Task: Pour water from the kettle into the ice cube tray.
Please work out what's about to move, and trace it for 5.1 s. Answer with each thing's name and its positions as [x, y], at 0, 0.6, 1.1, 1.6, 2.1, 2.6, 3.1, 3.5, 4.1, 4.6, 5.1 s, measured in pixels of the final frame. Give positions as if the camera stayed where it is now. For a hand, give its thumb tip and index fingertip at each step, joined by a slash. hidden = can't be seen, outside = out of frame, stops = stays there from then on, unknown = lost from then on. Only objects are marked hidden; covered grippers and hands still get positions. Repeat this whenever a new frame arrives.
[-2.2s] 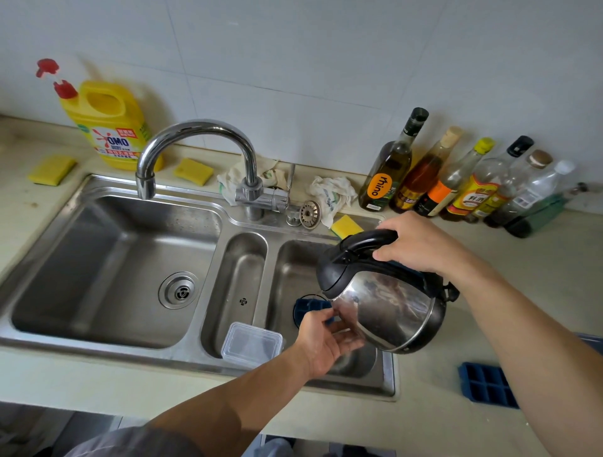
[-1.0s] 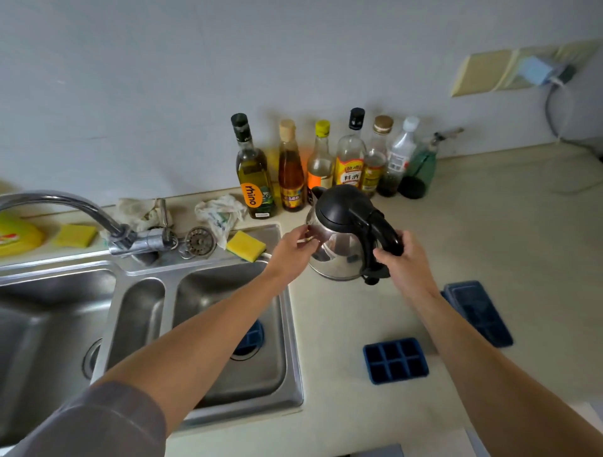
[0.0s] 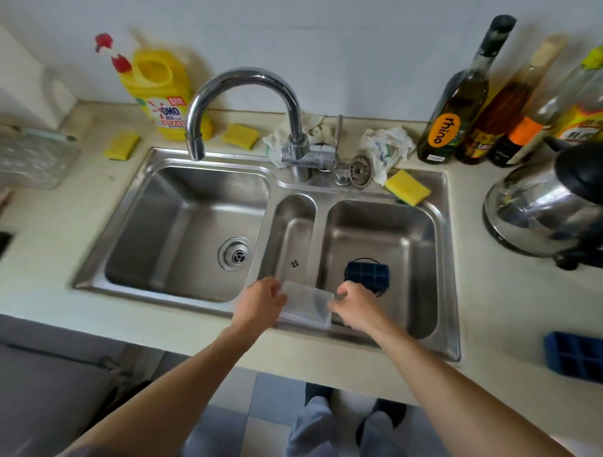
blue ice cube tray: [367, 275] [367, 275] [367, 275] [367, 275] [367, 276] [367, 277] [381, 253] [430, 230] [496, 192] [498, 217] [441, 162]
clear plastic tray lid: [306, 302] [331, 284] [372, 268] [364, 278] [365, 280] [365, 281] [377, 255] [421, 231] [475, 189] [475, 213] [428, 163]
left hand: [283, 293]/[281, 293] [303, 277]/[304, 276] [347, 262]/[354, 258] [346, 269]/[349, 269] [347, 272]/[349, 273] [347, 272]/[347, 272] [373, 212]/[368, 239] [418, 198]/[409, 182] [515, 128]/[463, 168] [499, 167]/[482, 192] [443, 113]/[427, 137]
right hand: [327, 300]/[336, 293] [359, 282]/[359, 280] [400, 263]/[398, 263] [384, 274]/[386, 271] [389, 277]/[386, 277] [388, 277]/[384, 280] [397, 254]/[398, 266] [462, 206]/[463, 194] [536, 166]/[502, 210] [544, 142]/[505, 198] [452, 167]/[441, 177]

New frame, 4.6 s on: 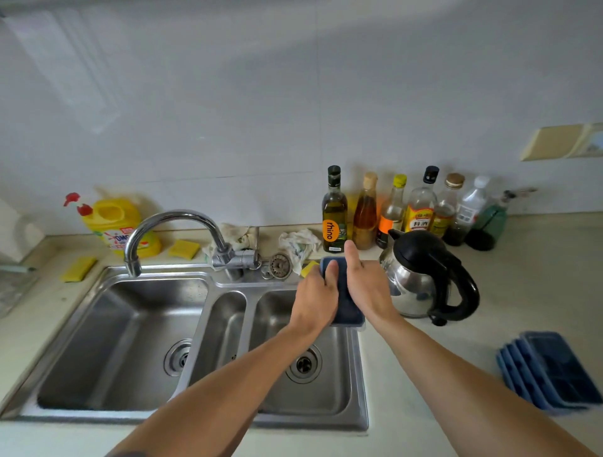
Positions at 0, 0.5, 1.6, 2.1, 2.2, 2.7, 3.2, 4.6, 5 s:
blue ice cube tray: [343, 293] [294, 260] [280, 240] [302, 243] [321, 263] [548, 307] [576, 366] hidden hidden
blue ice cube tray: [463, 406] [463, 406] [463, 406] [463, 406] [463, 406] [463, 406] [463, 406] [298, 347] [301, 358]
clear plastic tray lid: [343, 291] [295, 258] [281, 238] [303, 241] [322, 261] [547, 304] [575, 363] hidden hidden
left hand: [328, 260]/[331, 277] [287, 232]/[289, 245] [275, 209]/[273, 219] [298, 211]/[294, 219] [318, 231]/[313, 236] [525, 265]/[513, 280] [552, 350]/[532, 339] [279, 339]/[284, 341] [285, 352]/[289, 356]
right hand: [349, 242]/[344, 279] [299, 264]/[298, 271] [281, 256]/[279, 243] [301, 261]/[301, 246] [320, 278]/[319, 266] [557, 309]/[558, 311] [589, 364]/[594, 373] [310, 338]/[316, 333] [317, 355]/[312, 354]

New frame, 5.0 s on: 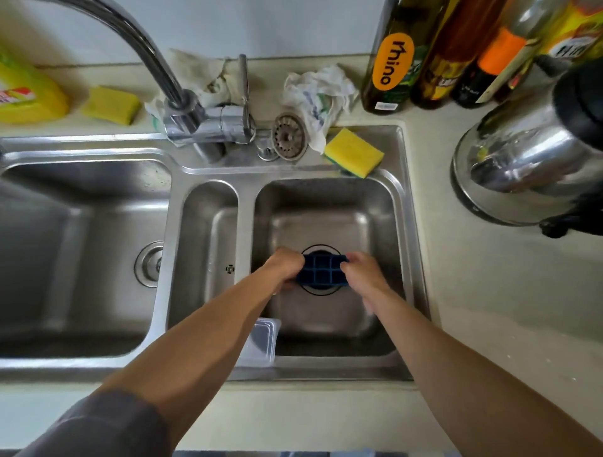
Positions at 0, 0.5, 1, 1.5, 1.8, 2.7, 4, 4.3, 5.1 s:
steel kettle with black handle: [537, 151] [537, 151] [554, 154] [595, 220] [502, 253] [430, 272] [415, 262] [414, 258] [418, 255]
left hand: [299, 263]/[304, 266] [332, 236]/[343, 244] [414, 263]/[427, 276] [431, 265]/[437, 254] [410, 283]/[439, 282] [347, 303]/[379, 303] [352, 309]/[380, 299] [353, 304]/[381, 299] [358, 303]/[386, 298]
right hand: [346, 267]/[337, 266] [553, 209]/[554, 196] outside outside outside [451, 242]/[469, 243] [388, 221]/[401, 210] [381, 216]/[399, 207] [381, 213]/[407, 206]

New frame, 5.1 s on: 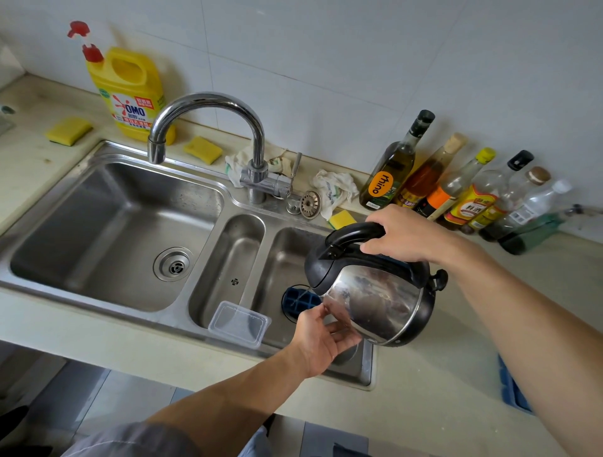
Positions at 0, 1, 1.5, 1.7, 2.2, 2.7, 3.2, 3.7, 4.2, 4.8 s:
steel kettle with black handle: [373, 288] [392, 295] [404, 299] [405, 301] [403, 295] [390, 287] [377, 281] [391, 285] [403, 291] [387, 292]
left hand: [332, 309]/[349, 311] [346, 314]/[367, 317] [356, 317]/[377, 322] [358, 318]/[380, 323] [353, 306]/[376, 315] [342, 301]/[366, 310] [331, 297]/[354, 303] [345, 300]/[368, 308] [354, 306]/[378, 316] [339, 311]/[366, 320]
right hand: [361, 245]/[372, 245] [381, 250]/[396, 250] [392, 253]/[409, 253] [394, 253]/[411, 254] [391, 243]/[407, 245] [373, 236]/[390, 237] [358, 230]/[376, 231] [372, 233]/[390, 231] [381, 238]/[398, 237] [362, 242]/[377, 241]

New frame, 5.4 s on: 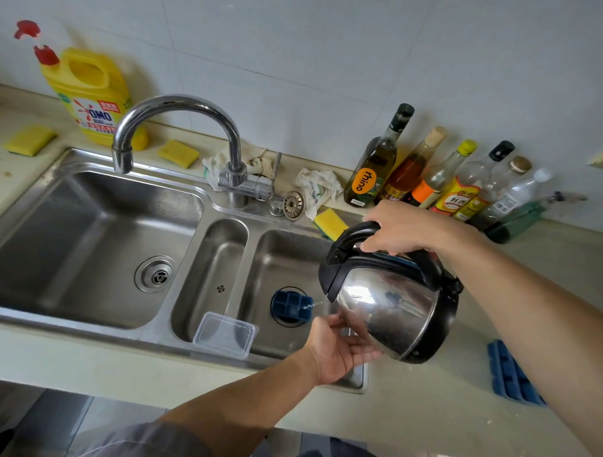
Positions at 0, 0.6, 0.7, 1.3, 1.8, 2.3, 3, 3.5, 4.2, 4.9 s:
steel kettle with black handle: [390, 296] [376, 286] [374, 288] [427, 264] [430, 253] stops
blue ice cube tray: [292, 305] [292, 305] [292, 305] [292, 305] [292, 305] [292, 305] [292, 305] [292, 305] [293, 306] [323, 280]
clear plastic tray lid: [225, 335] [225, 335] [225, 335] hidden hidden [228, 337] [297, 305] [293, 305] [293, 305] [323, 278]
left hand: [342, 316]/[368, 324] [327, 299]/[348, 304] [324, 293]/[342, 299] [401, 240]/[403, 244] [354, 250]/[359, 257] [217, 312]/[209, 309] [273, 297]/[276, 300] [272, 297]/[276, 300] [278, 301]/[275, 305] [308, 245]/[308, 265]
right hand: [362, 245]/[377, 244] [369, 241]/[379, 240] [383, 246]/[389, 246] [482, 285]/[486, 279] [466, 255]/[471, 246] [292, 292]/[294, 296] [317, 302]/[316, 302] [312, 306]/[311, 304] [314, 307]/[308, 309] [340, 253]/[337, 281]

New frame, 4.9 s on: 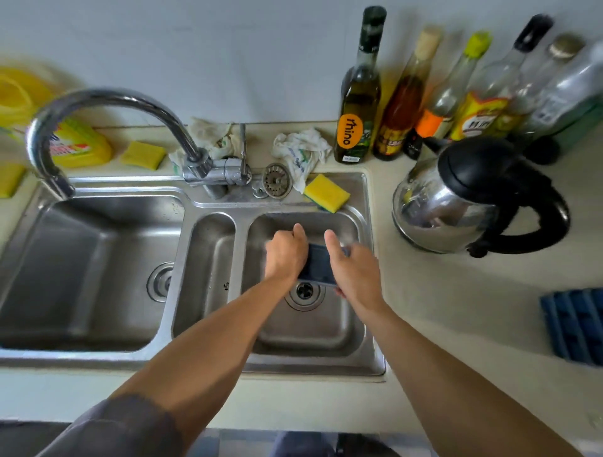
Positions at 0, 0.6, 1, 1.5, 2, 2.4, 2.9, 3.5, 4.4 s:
blue ice cube tray: [318, 264] [345, 226] [327, 208] [544, 206] outside outside outside outside outside
clear plastic tray lid: [318, 262] [345, 223] [327, 205] [546, 201] outside outside outside outside outside
stack of blue lidded ice cube trays: [577, 325] [577, 325] [577, 325] [577, 325] [577, 325] [577, 325] outside outside outside
left hand: [295, 226]/[302, 248] [322, 158]/[317, 185] [340, 118]/[319, 168] [538, 173]/[518, 177] outside outside outside outside outside
right hand: [329, 231]/[333, 263] [355, 200]/[365, 222] [339, 203]/[342, 211] [575, 207]/[565, 210] outside outside outside outside outside

